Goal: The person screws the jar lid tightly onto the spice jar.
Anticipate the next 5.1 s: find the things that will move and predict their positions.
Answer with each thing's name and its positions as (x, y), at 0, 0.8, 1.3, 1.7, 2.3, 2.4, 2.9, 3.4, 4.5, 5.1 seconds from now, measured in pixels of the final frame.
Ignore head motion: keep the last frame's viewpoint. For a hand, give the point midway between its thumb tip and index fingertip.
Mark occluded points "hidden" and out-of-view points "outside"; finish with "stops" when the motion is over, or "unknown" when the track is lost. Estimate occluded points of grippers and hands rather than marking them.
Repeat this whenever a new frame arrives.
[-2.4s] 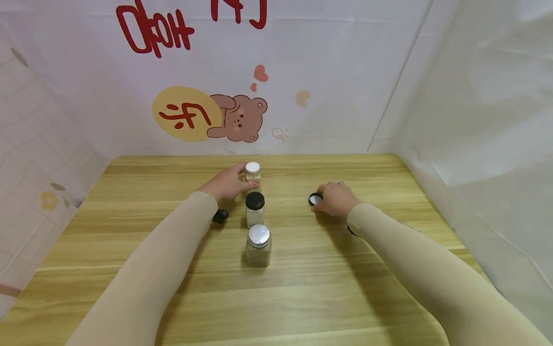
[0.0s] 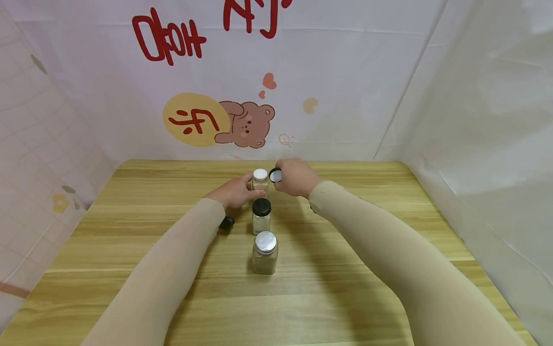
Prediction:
black jar lid: (276, 175) (275, 173) (272, 171) (268, 170) (262, 172) stops
right hand: (278, 179) (274, 176) (268, 175) (264, 175) (259, 178) (259, 178) (258, 178) stops

